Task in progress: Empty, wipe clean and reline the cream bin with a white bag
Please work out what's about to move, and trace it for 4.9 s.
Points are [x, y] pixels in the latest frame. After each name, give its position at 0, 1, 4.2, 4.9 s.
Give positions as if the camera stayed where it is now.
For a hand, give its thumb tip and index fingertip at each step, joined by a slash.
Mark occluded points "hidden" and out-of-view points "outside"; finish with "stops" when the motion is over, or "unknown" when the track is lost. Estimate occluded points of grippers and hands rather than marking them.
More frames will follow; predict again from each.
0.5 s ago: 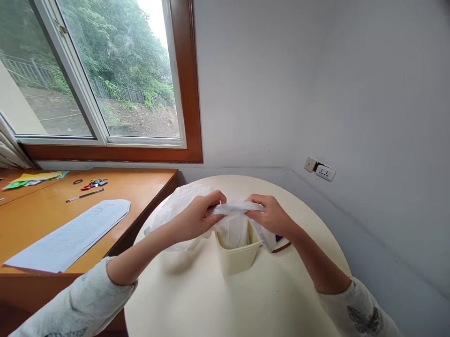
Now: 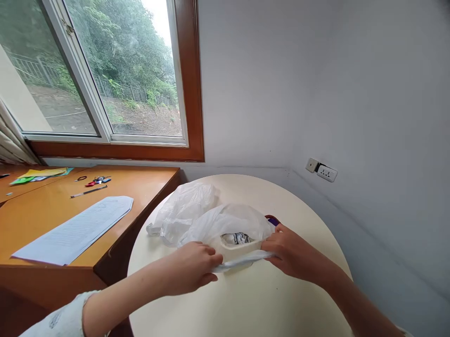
cream plastic bin: [237, 251] [237, 251] [247, 253] [247, 248]
white bin liner bag: [231, 236] [238, 238] [245, 266] [247, 261]
left hand: [215, 277]/[214, 275] [211, 210]/[219, 206] unknown
right hand: [271, 252]/[274, 264] [263, 219]/[261, 234] [264, 214]/[262, 221] [264, 217]/[268, 228]

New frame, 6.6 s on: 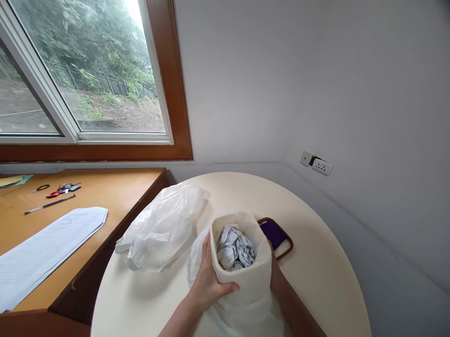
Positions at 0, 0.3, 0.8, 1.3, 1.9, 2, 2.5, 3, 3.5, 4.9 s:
cream plastic bin: [240, 262] [232, 249] [230, 240] [230, 240] [231, 249] stops
white bin liner bag: [239, 281] [235, 272] [233, 263] [232, 263] [233, 274] stops
brown bin rim ring: [274, 239] [274, 239] [274, 239] [274, 239] [278, 267] [279, 268] [284, 269] [292, 262] [273, 252] [199, 223]
left hand: [237, 287]/[213, 231] [231, 265]/[213, 228] [226, 265]/[213, 234] [229, 267]/[209, 232] [229, 271]/[212, 245] [230, 273]/[214, 246] [229, 275]/[218, 250] [205, 214]/[209, 203] [210, 229]/[211, 209] [192, 204]/[197, 196]
right hand: [254, 234]/[245, 235] [248, 238]/[241, 228] [254, 243]/[246, 234] [272, 252]/[264, 248] [268, 259]/[266, 258] [268, 258]/[267, 257] [274, 252]/[272, 246] [280, 251]/[281, 236] [273, 253]/[273, 240] [232, 231]/[226, 233]

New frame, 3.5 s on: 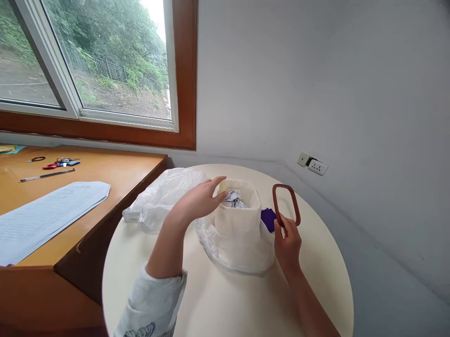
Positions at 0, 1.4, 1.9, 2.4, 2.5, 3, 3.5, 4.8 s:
brown bin rim ring: [286, 206] [238, 167] [235, 175] [237, 173] [237, 171] [244, 167] [246, 176] [243, 177]
left hand: [227, 192]/[227, 178] [216, 166]/[218, 162] [209, 167]/[215, 165] [211, 165]/[216, 161] [213, 166]/[215, 158] [233, 178]/[233, 161] [236, 175]/[235, 180] [227, 172]/[230, 180]
right hand: [277, 223]/[276, 214] [249, 191]/[243, 194] [259, 191]/[256, 189] [260, 192]/[254, 190] [260, 191]/[254, 191] [261, 186]/[263, 186] [261, 183]/[263, 189] [262, 179]/[259, 182]

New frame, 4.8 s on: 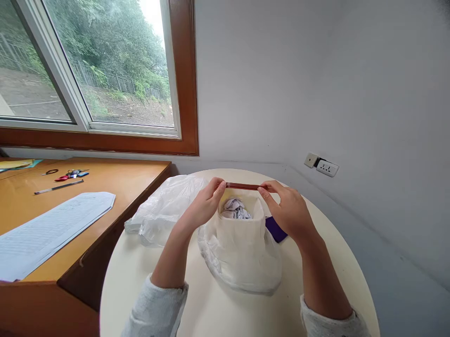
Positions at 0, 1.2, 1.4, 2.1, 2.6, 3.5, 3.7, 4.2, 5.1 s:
brown bin rim ring: [243, 186] [243, 186] [243, 186] [241, 193] [240, 200] [240, 205] stops
left hand: [225, 182]/[228, 190] [224, 181]/[226, 191] [224, 182]/[226, 193] [226, 191]/[227, 196] [227, 203]/[225, 205] [229, 220]/[224, 216] stops
right hand: [263, 189]/[260, 191] [263, 187]/[260, 188] [263, 188]/[260, 192] [263, 197]/[258, 199] [263, 211]/[261, 219] [261, 219]/[266, 228] [261, 219]/[267, 229] [260, 207]/[267, 220] [261, 216]/[268, 224]

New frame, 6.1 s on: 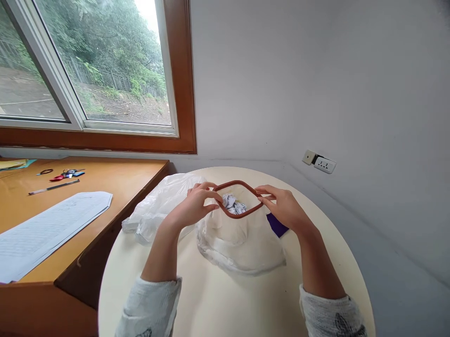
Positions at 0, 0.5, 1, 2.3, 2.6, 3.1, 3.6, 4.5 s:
cream plastic bin: [238, 220] [235, 215] [235, 210] [231, 189] [227, 189] stops
white bin liner bag: [240, 239] [235, 235] [233, 228] [235, 201] [227, 201] stops
brown bin rim ring: [237, 198] [237, 198] [236, 192] [232, 174] [227, 174] stops
purple cloth: [277, 225] [277, 220] [282, 223] [256, 239] [249, 242] [230, 243] [217, 236] [221, 235]
crumpled white plastic bag: [160, 204] [160, 204] [160, 204] [160, 204] [160, 204] [162, 211] [174, 206] [168, 208]
left hand: [222, 206]/[225, 206] [230, 210]/[231, 212] [219, 196]/[233, 192] [240, 227]/[241, 216] [236, 227]/[234, 217] [197, 217]/[194, 204] [201, 224]/[196, 212] [219, 239]/[220, 227]
right hand: [263, 197]/[255, 192] [282, 228]/[273, 227] [291, 227]/[283, 224] [263, 242]/[256, 240] [247, 253]/[245, 244] [228, 255]/[227, 245] [213, 243]/[215, 233] [236, 208]/[240, 196]

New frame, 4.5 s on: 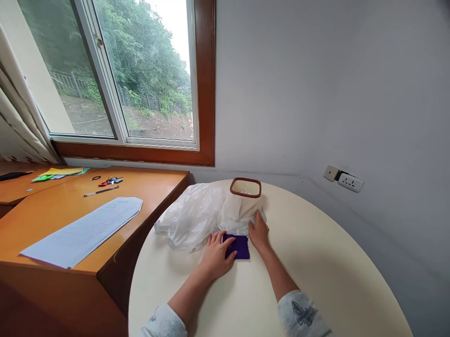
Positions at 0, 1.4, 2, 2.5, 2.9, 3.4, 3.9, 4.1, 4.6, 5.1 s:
purple cloth: [237, 247] [229, 243] [228, 241] stops
left hand: [235, 251]/[236, 239] [215, 246]/[217, 235] [215, 248]/[220, 237] [224, 290]/[232, 272] [237, 311]/[244, 287] [243, 319]/[250, 283] [243, 316]/[250, 281] unknown
right hand: [252, 221]/[257, 209] [243, 262]/[230, 254] [243, 259]/[240, 260] [265, 284]/[270, 290] [291, 311]/[283, 294] [281, 320]/[273, 284] [280, 318]/[272, 281] unknown

